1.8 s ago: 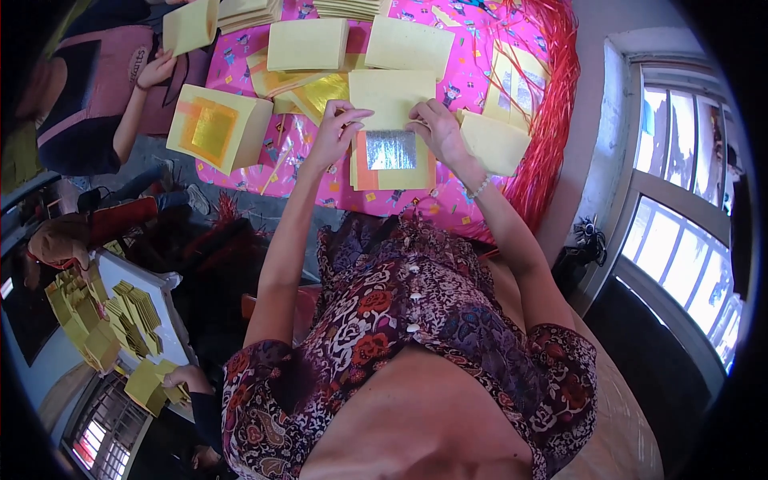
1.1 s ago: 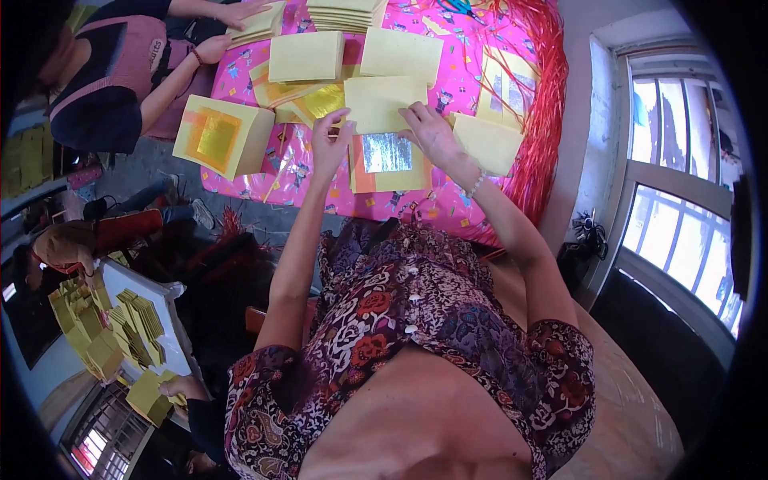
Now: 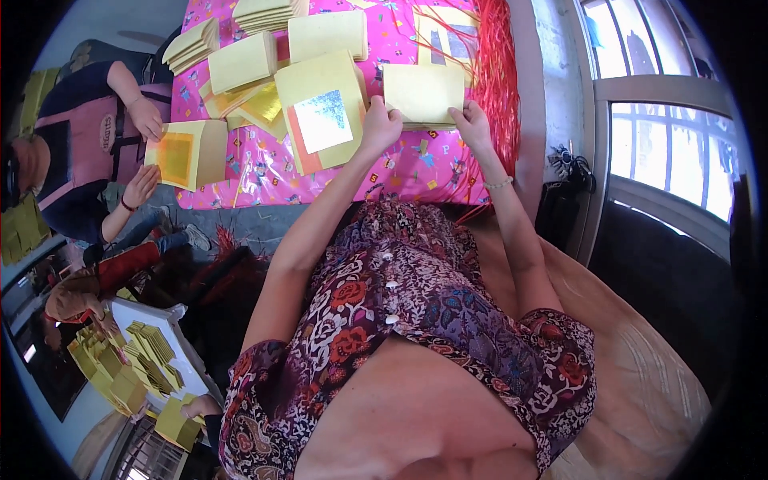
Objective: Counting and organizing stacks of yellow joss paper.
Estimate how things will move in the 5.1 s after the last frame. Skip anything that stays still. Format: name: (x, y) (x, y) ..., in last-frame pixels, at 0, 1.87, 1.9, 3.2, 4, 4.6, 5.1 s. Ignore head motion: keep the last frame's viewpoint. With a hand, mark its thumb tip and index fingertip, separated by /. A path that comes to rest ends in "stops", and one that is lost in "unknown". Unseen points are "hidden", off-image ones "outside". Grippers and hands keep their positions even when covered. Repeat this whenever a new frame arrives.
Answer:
left hand: (395, 107)/(385, 102) (419, 143)/(389, 106) (418, 143)/(388, 106) (304, 168)/(301, 149) (302, 151)/(304, 152) stops
right hand: (449, 109)/(453, 106) (443, 112)/(450, 115) (442, 112)/(449, 115) (337, 161)/(333, 139) (331, 143)/(341, 139) stops

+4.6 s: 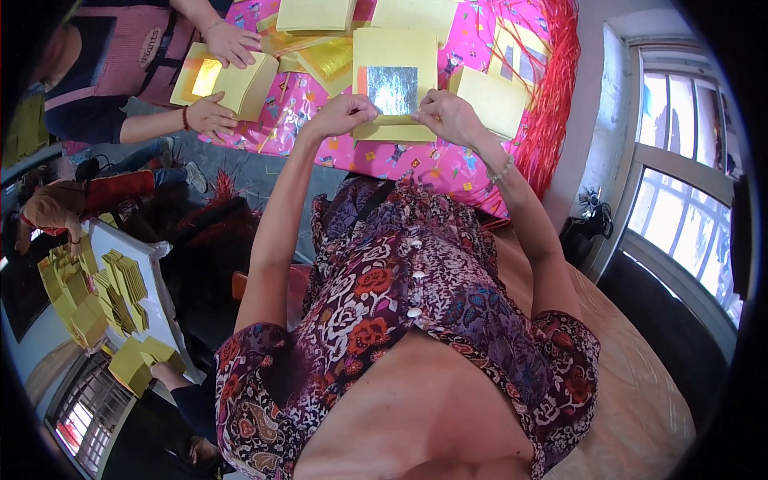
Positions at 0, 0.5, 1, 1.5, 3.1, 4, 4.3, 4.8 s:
bundle of yellow joss paper: (395, 80) (395, 78) (396, 82) (402, 59) (402, 30) (413, 41) (421, 57) (429, 57)
left hand: (376, 116)/(374, 117) (373, 116)/(374, 116) (367, 120)/(368, 89) (368, 85)/(359, 78) (372, 33)/(352, 19) (393, 46)/(376, 35) (414, 75)/(410, 65) (436, 85)/(420, 67)
right hand: (415, 117)/(424, 119) (415, 115)/(423, 115) (430, 121)/(435, 111) (444, 85)/(454, 84) (439, 31)/(454, 40) (455, 49)/(467, 59) (465, 71)/(477, 77) (460, 89)/(474, 85)

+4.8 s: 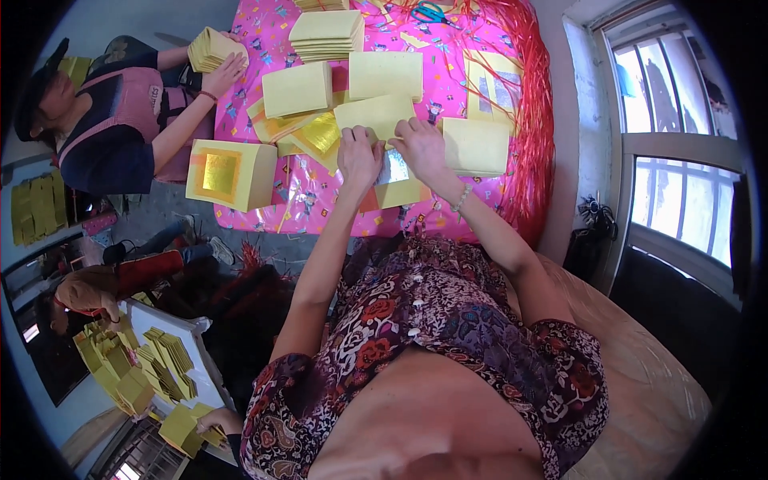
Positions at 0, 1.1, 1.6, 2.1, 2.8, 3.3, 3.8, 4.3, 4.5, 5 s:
bundle of yellow joss paper: (376, 119) (360, 114) (359, 118) (359, 124) (360, 123) (362, 123) (364, 128) (380, 114) (416, 111) (458, 132)
left hand: (380, 142)/(364, 132) (373, 137)/(354, 127) (371, 144)/(351, 132) (371, 148)/(351, 136) (342, 147)/(341, 136) (339, 153)/(345, 139) (337, 147)/(324, 136) (356, 134)/(332, 125) (391, 129)/(374, 113) (438, 160)/(419, 134)
right hand: (396, 140)/(404, 133) (384, 131)/(390, 125) (381, 142)/(385, 133) (391, 142)/(396, 136) (379, 144)/(379, 132) (389, 145)/(388, 131) (391, 151)/(389, 134) (417, 120)/(432, 105) (446, 122)/(441, 119) (479, 142)/(481, 138)

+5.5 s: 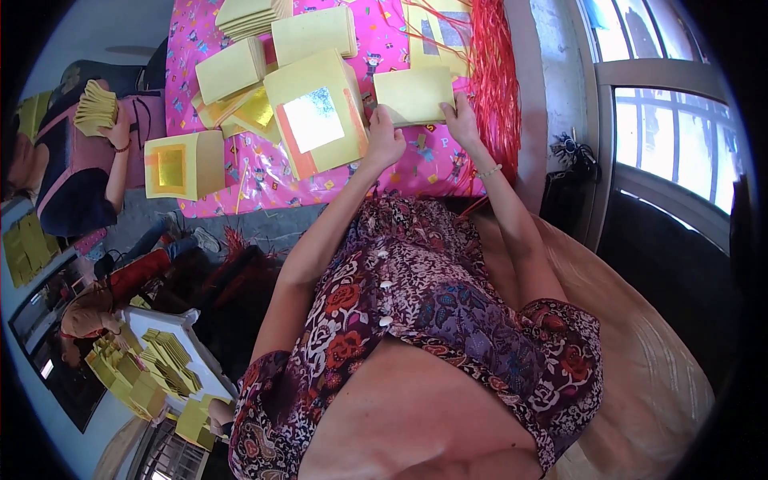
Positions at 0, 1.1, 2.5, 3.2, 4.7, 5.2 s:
bundle of yellow joss paper: (414, 95) (367, 106) stops
left hand: (398, 128)/(382, 105) (291, 190)/(266, 168) (269, 178)/(272, 170) (272, 187)/(273, 170) (275, 176)/(275, 167) (275, 174)/(276, 165)
right hand: (440, 104)/(447, 99) (340, 143)/(347, 121) (316, 161)/(316, 155) (322, 175)/(314, 159) (316, 164)/(318, 153) (321, 177)/(312, 152)

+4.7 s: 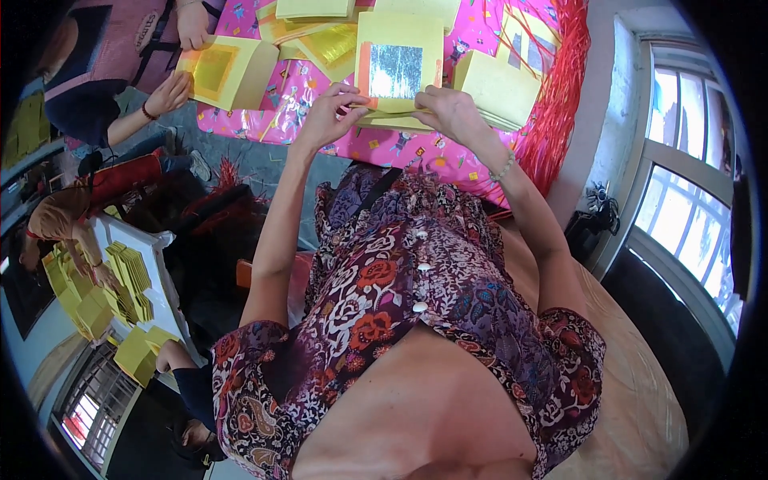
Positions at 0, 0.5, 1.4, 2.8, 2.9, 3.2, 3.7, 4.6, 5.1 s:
bundle of yellow joss paper: (398, 67) (398, 68) (403, 55) (452, 13) (452, 14) (449, 28) (445, 59) (445, 35) (446, 31)
left hand: (364, 110)/(367, 100) (363, 107)/(367, 99) (360, 103)/(367, 96) outside (401, 1)/outside (416, 23)/outside (400, 77)/(402, 67) (413, 48)/(397, 35) (415, 41)/(395, 18)
right hand: (417, 117)/(426, 106) (412, 131)/(418, 102) (431, 121)/(433, 100) (503, 18)/outside (503, 20)/outside (493, 43)/(505, 12) (485, 93)/(490, 78) (473, 58)/(486, 65) (471, 50)/(484, 58)

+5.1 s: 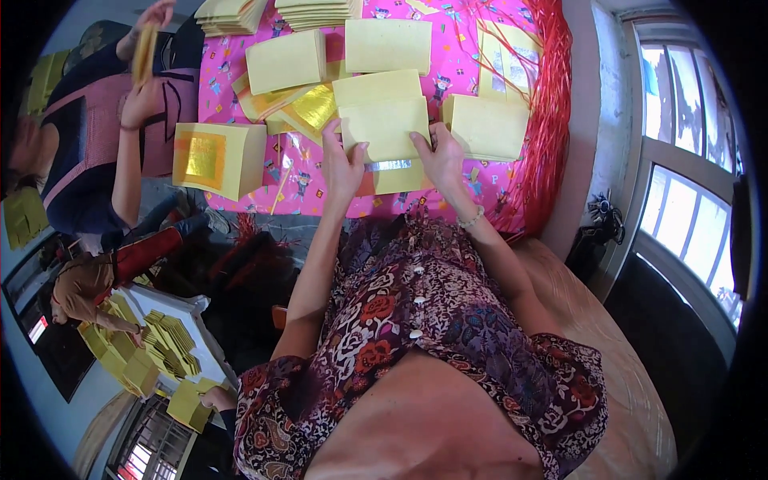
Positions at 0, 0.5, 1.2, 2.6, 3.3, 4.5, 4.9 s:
left hand: (364, 143)/(343, 125) (366, 143)/(352, 127) (367, 144)/(353, 129) (392, 153)/(377, 139) (394, 157)/(379, 141) (361, 163)/(363, 147) (355, 163)/(364, 148)
right hand: (414, 135)/(429, 136) (413, 136)/(429, 137) (413, 137)/(429, 137) (405, 152)/(414, 150) (424, 160)/(429, 158) (398, 160)/(402, 148) (410, 159)/(411, 153)

